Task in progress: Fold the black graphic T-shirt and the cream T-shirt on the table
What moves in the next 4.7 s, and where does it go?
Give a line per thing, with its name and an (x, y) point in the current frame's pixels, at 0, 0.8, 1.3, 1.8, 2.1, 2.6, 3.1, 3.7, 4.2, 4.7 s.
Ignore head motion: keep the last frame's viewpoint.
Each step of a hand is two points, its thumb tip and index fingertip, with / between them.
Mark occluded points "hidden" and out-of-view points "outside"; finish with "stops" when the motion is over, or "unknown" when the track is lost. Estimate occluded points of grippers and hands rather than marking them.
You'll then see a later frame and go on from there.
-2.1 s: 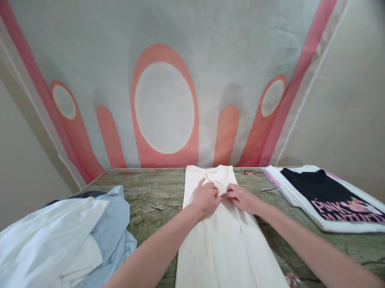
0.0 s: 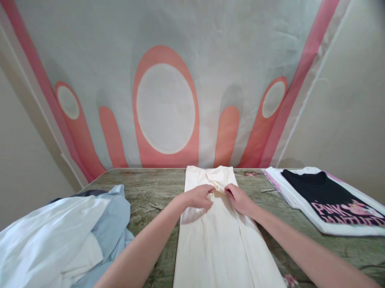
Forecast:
cream T-shirt: (217, 228) (218, 229) (217, 229) (216, 227) (215, 222) (216, 220) (217, 223) (216, 221) (218, 223) (220, 228)
left hand: (210, 204)/(217, 193) (212, 205)/(214, 191) (208, 201)/(212, 197) (207, 183)/(209, 184) (212, 173)/(209, 172) (208, 173)/(207, 169) (205, 173)/(206, 170) (223, 187)/(223, 181) (226, 189)/(218, 178) (226, 191)/(227, 189)
right hand: (227, 192)/(226, 194) (227, 190)/(226, 192) (227, 191)/(226, 193) (227, 193)/(225, 194) (228, 197)/(224, 195) (224, 194)/(219, 193) (235, 185)/(230, 183) (223, 180)/(217, 173) (223, 172)/(224, 166) (236, 193)/(228, 187)

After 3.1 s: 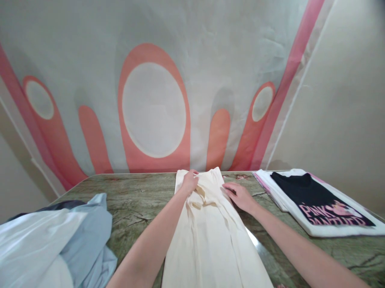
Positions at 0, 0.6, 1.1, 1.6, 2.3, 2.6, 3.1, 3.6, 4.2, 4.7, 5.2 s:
cream T-shirt: (209, 231) (208, 229) (210, 231) (212, 238) (213, 242) (213, 243) (213, 242) (212, 243) (211, 240) (211, 239) (210, 236)
left hand: (197, 178)/(198, 174) (215, 192)/(215, 186) (218, 195)/(210, 183) (218, 197)/(219, 195) (215, 200)/(214, 201) (215, 204)/(215, 206) (215, 206)/(216, 208) (203, 192)/(205, 194) (197, 199)/(200, 201) (197, 199)/(201, 196) (196, 180)/(195, 175)
right hand: (227, 190)/(222, 188) (215, 185)/(209, 178) (215, 176)/(216, 170) (228, 198)/(220, 192) (230, 199)/(221, 192) (228, 200)/(220, 197) (230, 199)/(222, 195) (231, 199)/(224, 195) (217, 204)/(209, 198) (212, 198)/(211, 199) (209, 201)/(208, 204)

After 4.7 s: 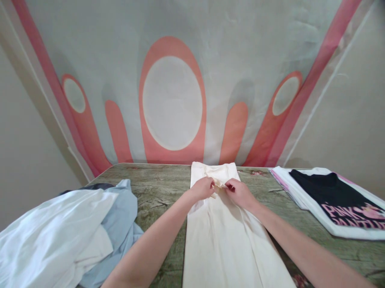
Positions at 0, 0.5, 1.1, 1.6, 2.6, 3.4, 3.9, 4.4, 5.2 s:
left hand: (212, 189)/(215, 187) (210, 172)/(209, 167) (209, 168)/(212, 166) (217, 180)/(221, 178) (220, 182)/(221, 174) (222, 191)/(222, 193) (219, 192)/(224, 186) (217, 188)/(222, 187) (211, 187)/(215, 189)
right hand: (227, 189)/(226, 191) (224, 192)/(223, 195) (224, 193)/(220, 193) (225, 195)/(219, 194) (237, 186)/(230, 184) (236, 188)/(229, 183) (236, 196)/(236, 198) (247, 219)/(240, 213) (242, 215)/(237, 215)

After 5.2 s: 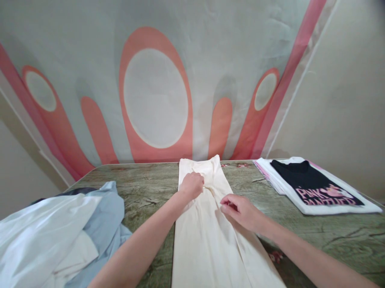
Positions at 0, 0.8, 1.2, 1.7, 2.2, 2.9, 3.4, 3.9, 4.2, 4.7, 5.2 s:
cream T-shirt: (215, 222) (216, 221) (213, 218) (208, 209) (211, 211) (211, 212) (212, 211) (215, 212) (215, 218) (217, 223) (232, 210)
left hand: (199, 183)/(203, 184) (204, 176)/(204, 180) (200, 174)/(202, 173) (199, 165)/(198, 166) (196, 163)/(196, 162) (195, 164)/(196, 163) (199, 172)/(194, 160) (196, 170)/(196, 161) (206, 169)/(207, 161) (216, 190)/(218, 182) (210, 185)/(203, 177)
right hand: (227, 205)/(223, 206) (236, 186)/(233, 187) (220, 172)/(216, 168) (220, 168)/(216, 163) (219, 167)/(218, 164) (221, 170)/(215, 165) (218, 163)/(216, 163) (223, 169)/(218, 163) (232, 188)/(224, 185) (231, 248)/(223, 220) (259, 211)/(247, 202)

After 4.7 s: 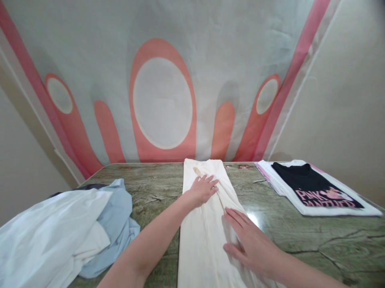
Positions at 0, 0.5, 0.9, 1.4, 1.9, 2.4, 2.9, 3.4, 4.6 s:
cream T-shirt: (218, 221) (233, 209) (233, 209) (230, 207) (210, 214) (216, 212) (217, 214) (215, 211) (211, 207)
left hand: (217, 190)/(220, 182) (212, 185)/(206, 178) (208, 184)/(198, 185) (194, 182)/(193, 175) (203, 177)/(207, 171) (215, 178)/(214, 170) (209, 180)/(206, 174) (191, 173)/(188, 166) (225, 208)/(223, 193)
right hand: (230, 243)/(224, 217) (259, 210)/(247, 202) (268, 207)/(260, 202) (255, 207)/(252, 204) (245, 239)/(238, 237) (226, 178)/(220, 173) (220, 172)/(217, 168) (224, 170)/(226, 166) (226, 174)/(227, 170)

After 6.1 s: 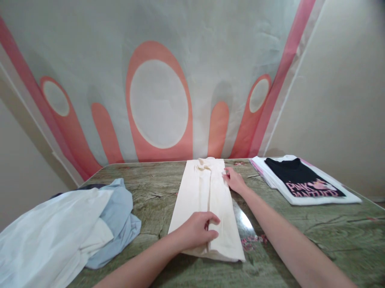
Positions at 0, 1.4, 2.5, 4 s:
left hand: (216, 235)/(220, 224) (217, 223)/(217, 218) (228, 246)/(232, 223) unknown
right hand: (225, 175)/(225, 170) (225, 178)/(224, 174) (221, 207)/(215, 194) (214, 181)/(214, 173)

